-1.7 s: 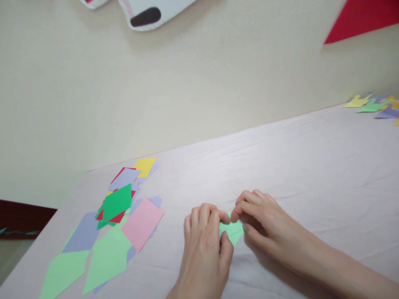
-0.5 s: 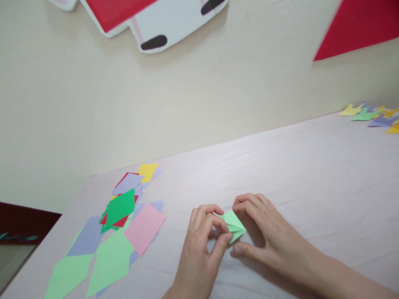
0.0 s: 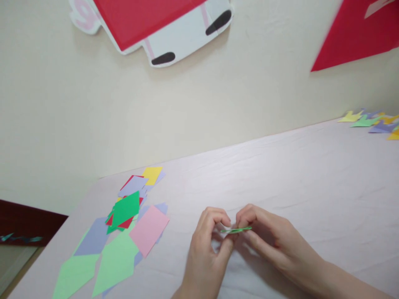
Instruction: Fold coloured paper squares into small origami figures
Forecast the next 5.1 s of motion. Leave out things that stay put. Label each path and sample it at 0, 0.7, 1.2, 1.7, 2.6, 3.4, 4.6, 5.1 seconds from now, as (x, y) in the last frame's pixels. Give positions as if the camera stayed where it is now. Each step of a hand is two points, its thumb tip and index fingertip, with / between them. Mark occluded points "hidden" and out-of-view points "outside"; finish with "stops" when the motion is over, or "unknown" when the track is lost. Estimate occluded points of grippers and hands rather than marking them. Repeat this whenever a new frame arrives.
light green folded origami paper: (238, 230) (241, 227) (239, 225) (238, 225) (239, 225) (245, 225) (245, 240) (243, 244)
left hand: (227, 232)/(229, 227) (230, 249)/(241, 240) (236, 250)/(244, 241) (239, 253)/(246, 240) (240, 252)/(246, 239) (243, 252)/(247, 237) (255, 280)/(246, 238) (244, 255)/(244, 250)
right hand: (247, 230)/(243, 237) (252, 231)/(251, 238) (246, 221)/(250, 231) (247, 221)/(251, 232) (247, 222)/(249, 227) (259, 223)/(243, 220) (268, 244)/(249, 230) (254, 243)/(245, 242)

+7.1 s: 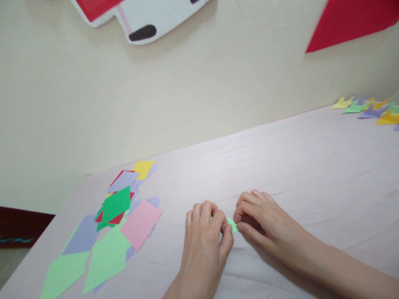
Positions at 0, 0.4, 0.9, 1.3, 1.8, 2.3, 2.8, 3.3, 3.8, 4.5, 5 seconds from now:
light green folded origami paper: (231, 225) (232, 224) (233, 227) (230, 229) (232, 229) (225, 232) (227, 233) (230, 213) (227, 217) (225, 209) (232, 210)
left hand: (223, 225)/(227, 231) (223, 225)/(227, 229) (221, 227)/(231, 226) (218, 235)/(232, 229) (221, 237)/(231, 228) (223, 237)/(230, 228) (212, 244)/(226, 228) (225, 212)/(225, 214) (224, 201)/(221, 205) (227, 209)/(225, 207) (230, 207)/(227, 212)
right hand: (240, 220)/(239, 227) (239, 224)/(239, 227) (247, 225)/(236, 226) (247, 226)/(237, 226) (252, 222)/(236, 226) (239, 228)/(235, 229) (244, 233)/(236, 233) (225, 215)/(230, 218) (222, 206)/(225, 211) (227, 203)/(230, 204) (230, 205)/(236, 206)

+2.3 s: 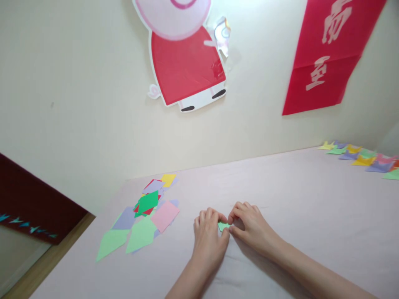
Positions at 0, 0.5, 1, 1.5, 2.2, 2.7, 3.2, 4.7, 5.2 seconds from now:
light green folded origami paper: (223, 227) (224, 226) (227, 211) (224, 213) (224, 208) (228, 209) (228, 215) stops
left hand: (221, 230)/(227, 225) (213, 232)/(224, 223) (223, 209)/(223, 212) (223, 202)/(222, 206) (225, 208)/(224, 207) (227, 207)/(225, 211) (222, 215)/(227, 210) (229, 210)/(227, 215) (225, 208)/(227, 211)
right hand: (233, 226)/(230, 225) (236, 228)/(230, 227) (223, 212)/(227, 216) (221, 203)/(224, 211) (225, 203)/(228, 207) (226, 204)/(231, 207) (234, 210)/(236, 215) (232, 207)/(233, 213) (229, 209)/(231, 211)

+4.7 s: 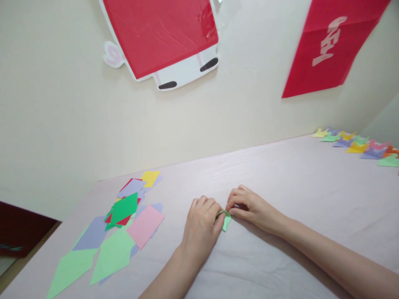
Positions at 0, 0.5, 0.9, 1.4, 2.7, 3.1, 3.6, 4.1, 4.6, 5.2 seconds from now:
light green folded origami paper: (225, 220) (222, 219) (220, 219) (222, 221) (225, 209) (226, 208) (224, 207) (220, 206) stops
left hand: (223, 213)/(222, 219) (218, 211)/(221, 214) (217, 205)/(222, 211) (220, 205)/(222, 212) (231, 207)/(232, 203) (234, 205)/(233, 209) (230, 201)/(229, 205) (224, 199)/(224, 206) (224, 198)/(225, 206) (222, 200)/(223, 209)
right hand: (227, 209)/(228, 216) (223, 212)/(226, 214) (221, 211)/(225, 212) (220, 210)/(224, 211) (226, 204)/(221, 205) (226, 204)/(222, 208) (225, 203)/(223, 200) (227, 197)/(229, 202) (230, 194)/(231, 197) (228, 196)/(235, 206)

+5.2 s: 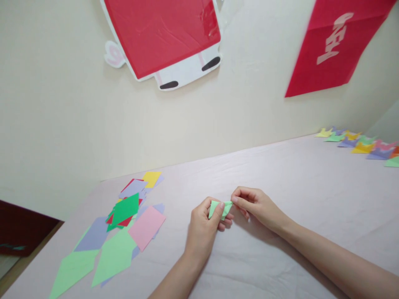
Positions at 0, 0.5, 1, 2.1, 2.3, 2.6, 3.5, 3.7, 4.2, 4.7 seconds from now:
light green folded origami paper: (221, 209) (221, 209) (220, 208) (225, 207) (225, 207) (225, 207) (224, 200) (231, 207) (234, 222) (232, 223)
left hand: (224, 201)/(225, 210) (224, 201)/(226, 210) (231, 203)/(229, 210) (232, 205)/(235, 208) (228, 208)/(235, 208) (228, 208)/(232, 209) (220, 204)/(218, 208) (223, 213)/(229, 217) (238, 246)/(241, 227) (231, 236)/(235, 235)
right hand: (230, 197)/(238, 207) (232, 192)/(234, 205) (228, 199)/(237, 209) (230, 195)/(240, 206) (230, 194)/(242, 206) (230, 193)/(236, 203) (229, 200)/(228, 200) (235, 202)/(228, 204) (250, 221)/(240, 223) (240, 221)/(239, 229)

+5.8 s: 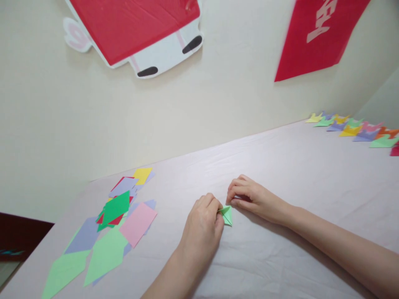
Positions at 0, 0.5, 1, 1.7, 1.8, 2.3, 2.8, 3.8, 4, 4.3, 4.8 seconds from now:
light green folded origami paper: (226, 214) (227, 214) (223, 214) (222, 214) (224, 216) (224, 217) (224, 217) (214, 192) (217, 196) (220, 197) (220, 196)
left hand: (216, 214)/(223, 218) (219, 209)/(224, 214) (219, 204)/(222, 212) (220, 211)/(223, 210) (219, 208)/(223, 210) (220, 202)/(221, 209) (222, 201)/(222, 210) (226, 196)/(228, 193) (228, 200)/(232, 198) (228, 201)/(234, 202) (224, 194)/(231, 205)
right hand: (230, 201)/(228, 206) (229, 205)/(230, 209) (224, 207)/(225, 207) (223, 207)/(225, 207) (223, 206)/(225, 206) (222, 206)/(225, 206) (220, 206)/(230, 208) (219, 194)/(221, 196) (218, 195)/(213, 195) (222, 195)/(216, 201) (219, 193)/(213, 194)

